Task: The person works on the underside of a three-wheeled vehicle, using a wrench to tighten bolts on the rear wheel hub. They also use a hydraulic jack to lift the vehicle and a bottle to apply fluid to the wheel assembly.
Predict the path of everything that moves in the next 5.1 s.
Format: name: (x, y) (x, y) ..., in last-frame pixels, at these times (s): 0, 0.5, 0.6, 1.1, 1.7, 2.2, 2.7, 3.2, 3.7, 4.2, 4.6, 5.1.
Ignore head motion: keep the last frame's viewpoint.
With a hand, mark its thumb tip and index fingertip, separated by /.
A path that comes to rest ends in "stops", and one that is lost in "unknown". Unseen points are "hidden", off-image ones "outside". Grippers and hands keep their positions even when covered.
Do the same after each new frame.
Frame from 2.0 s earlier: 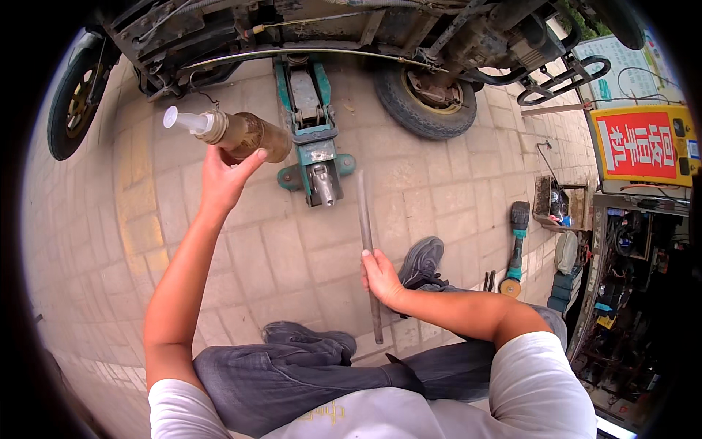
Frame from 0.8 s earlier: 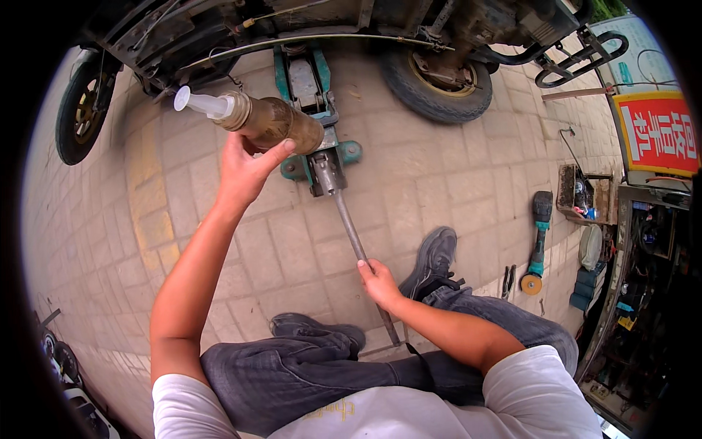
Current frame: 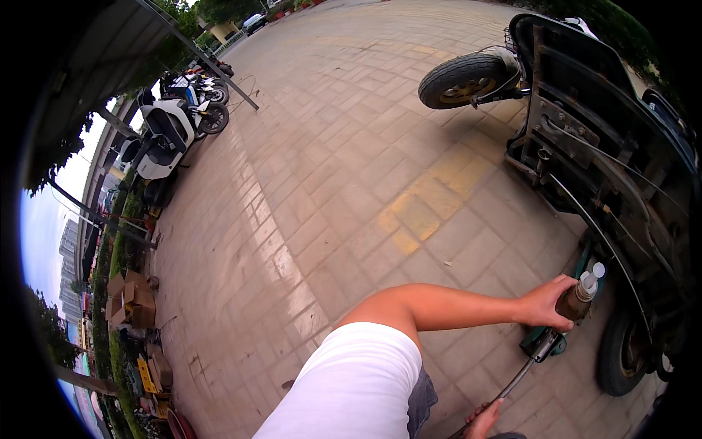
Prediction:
plastic bottle of brown fluid with white nozzle: (577, 299) (576, 296) (577, 293) (560, 283) (562, 287) (559, 295) (557, 282) (554, 277) (554, 274) (554, 276) (560, 265) (560, 272)
steel jack handle rod: (502, 395) (471, 407) (479, 411) (512, 436) (494, 433) (478, 407) (487, 407) (488, 411) (495, 415) (491, 415) (479, 404) (473, 404)
left hand: (567, 328)/(579, 283) (567, 324)/(579, 279) (568, 323)/(579, 278) (557, 312)/(564, 273) (557, 315)/(565, 276) (555, 320)/(563, 286) (556, 305)/(557, 274) (556, 299)/(556, 270) (555, 297)/(555, 267) (556, 300)/(555, 267) (561, 289)/(560, 260) (562, 293)/(561, 265)
right hand: (500, 398)/(486, 401) (460, 407)/(458, 414) (466, 411)/(470, 414) outside/(507, 433) outside/(490, 438) (464, 418)/(464, 414) (483, 409)/(476, 407) (485, 409)/(472, 415) (483, 408)/(480, 417) (481, 411)/(474, 417) (468, 404)/(467, 408) (463, 403)/(463, 405)

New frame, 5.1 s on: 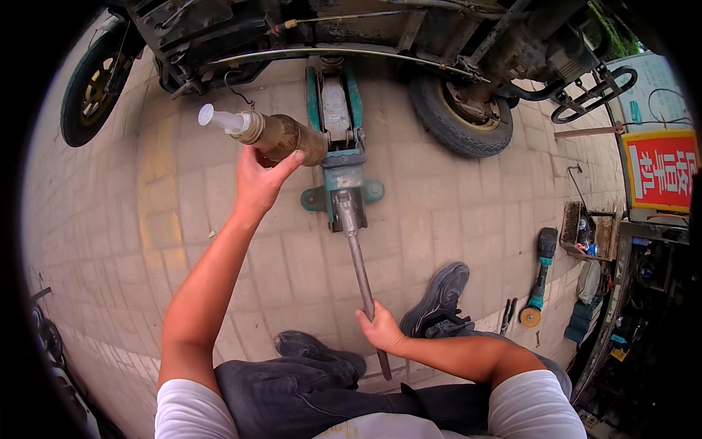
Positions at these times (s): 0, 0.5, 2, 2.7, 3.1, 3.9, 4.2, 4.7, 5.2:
plastic bottle of brown fluid with white nozzle: (278, 137) (279, 137) (278, 144) (287, 144) (276, 149) (272, 148) (267, 127) (258, 116) (221, 174)
steel jack handle rod: (367, 301) (372, 301) (381, 302) (387, 303) (368, 298) (373, 300) (368, 309) (374, 303) (513, 242)
left hand: (299, 152)/(276, 128) (304, 161)/(279, 135) (301, 167)/(278, 141) (304, 171)/(278, 143) (300, 173)/(278, 147) (295, 174)/(272, 148) (295, 150)/(270, 126) (288, 136)/(263, 116) (246, 186)/(221, 169)
right hand: (357, 311)/(362, 309) (361, 313)/(368, 312) (373, 310)/(377, 311) (371, 314)/(377, 315) (360, 308)/(365, 305) (362, 312)/(368, 310) (358, 326)/(364, 328) (406, 348)/(417, 345) (512, 264)/(518, 264)

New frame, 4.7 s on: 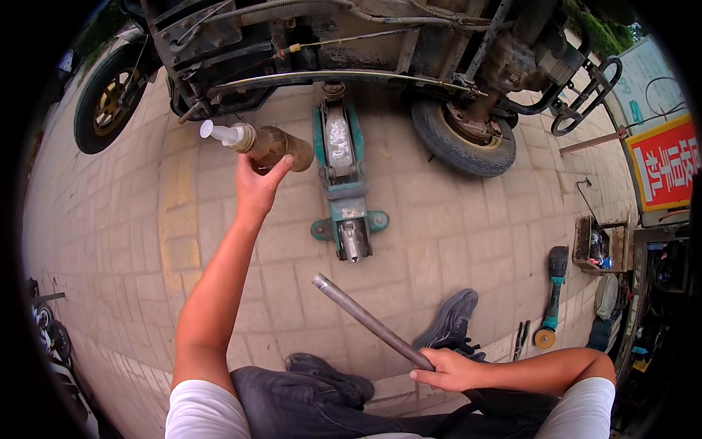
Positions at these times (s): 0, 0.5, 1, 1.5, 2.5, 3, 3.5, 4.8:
plastic bottle of brown fluid with white nozzle: (267, 145) (236, 199) (254, 270) (271, 194) (174, 208) (188, 198) stops
steel jack handle rod: (378, 329) (530, 265) (544, 243) stops
left hand: (291, 158)/(267, 140) (251, 208)/(228, 191) (262, 279)/(237, 268) (282, 214)/(249, 196) (187, 207)/(172, 212) (209, 179)/(217, 188) (182, 122)/(188, 120) (169, 130)/(179, 135)
right hand: (412, 375)/(424, 372) (525, 287)/(532, 286) (461, 156)/(448, 166) (524, 151)/(515, 160) (451, 214)/(453, 215) (442, 157)/(445, 163) (475, 181)/(472, 193) (467, 158)/(449, 171)

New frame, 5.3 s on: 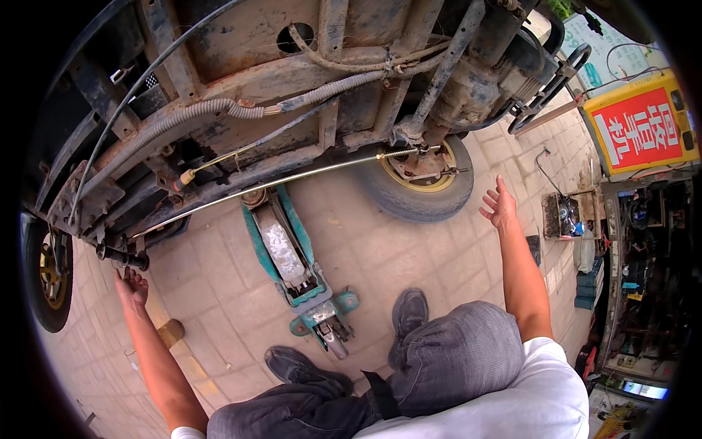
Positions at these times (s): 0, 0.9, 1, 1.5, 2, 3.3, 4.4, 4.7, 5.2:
left hand: (115, 266)/(127, 264) (114, 258)/(127, 257) (109, 257)/(120, 256) (110, 255)/(119, 250) (119, 264)/(127, 266) (119, 263)/(126, 263) (117, 268)/(123, 270) (117, 266)/(122, 265) (115, 262)/(120, 265)
right hand: (497, 178)/(493, 188) (446, 207)/(436, 218) (418, 209)/(408, 221) (481, 181)/(477, 194) (436, 199)/(421, 213) unknown

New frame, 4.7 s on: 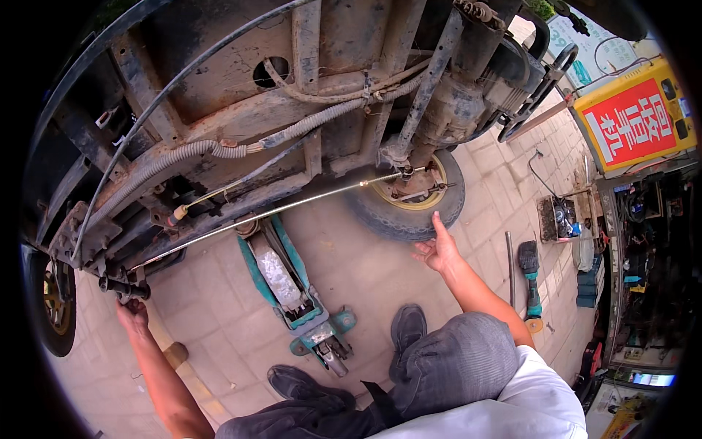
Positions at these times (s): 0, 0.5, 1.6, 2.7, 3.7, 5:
open-ended steel wrench: (551, 328) (551, 328) (551, 328) (551, 328) (545, 336) (501, 178)
left hand: (118, 294)/(123, 293) (115, 290)/(120, 293) (151, 288)/(161, 289) (387, 244)/(403, 207) (402, 245)/(407, 208) (393, 237)/(379, 209)
right hand: (440, 214)/(427, 220) (430, 219)/(424, 231) (438, 312)/(439, 311) (533, 330)/(532, 333) (535, 334)/(534, 338) (501, 162)/(495, 178)

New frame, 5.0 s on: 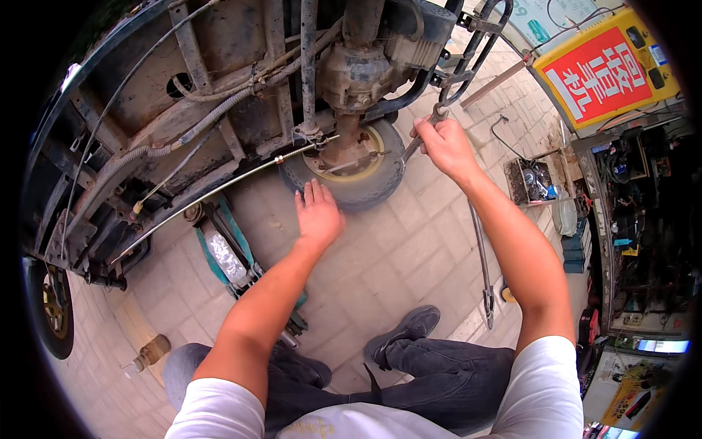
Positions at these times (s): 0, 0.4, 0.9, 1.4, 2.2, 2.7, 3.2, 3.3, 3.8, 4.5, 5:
open-ended steel wrench: (423, 134) (391, 130) (383, 129) (378, 130) (390, 152) (392, 169) (407, 143) (398, 133) (385, 136) (392, 137) (403, 170)
right hand: (419, 118)/(420, 136) (389, 119)/(396, 132) (379, 118)/(385, 131) (400, 153)/(401, 154) (383, 146)/(386, 151) (386, 168)/(388, 167) (409, 131)/(405, 139) (403, 115)/(398, 128) (381, 120)/(383, 131) (394, 119)/(394, 132) (405, 172)/(404, 171)

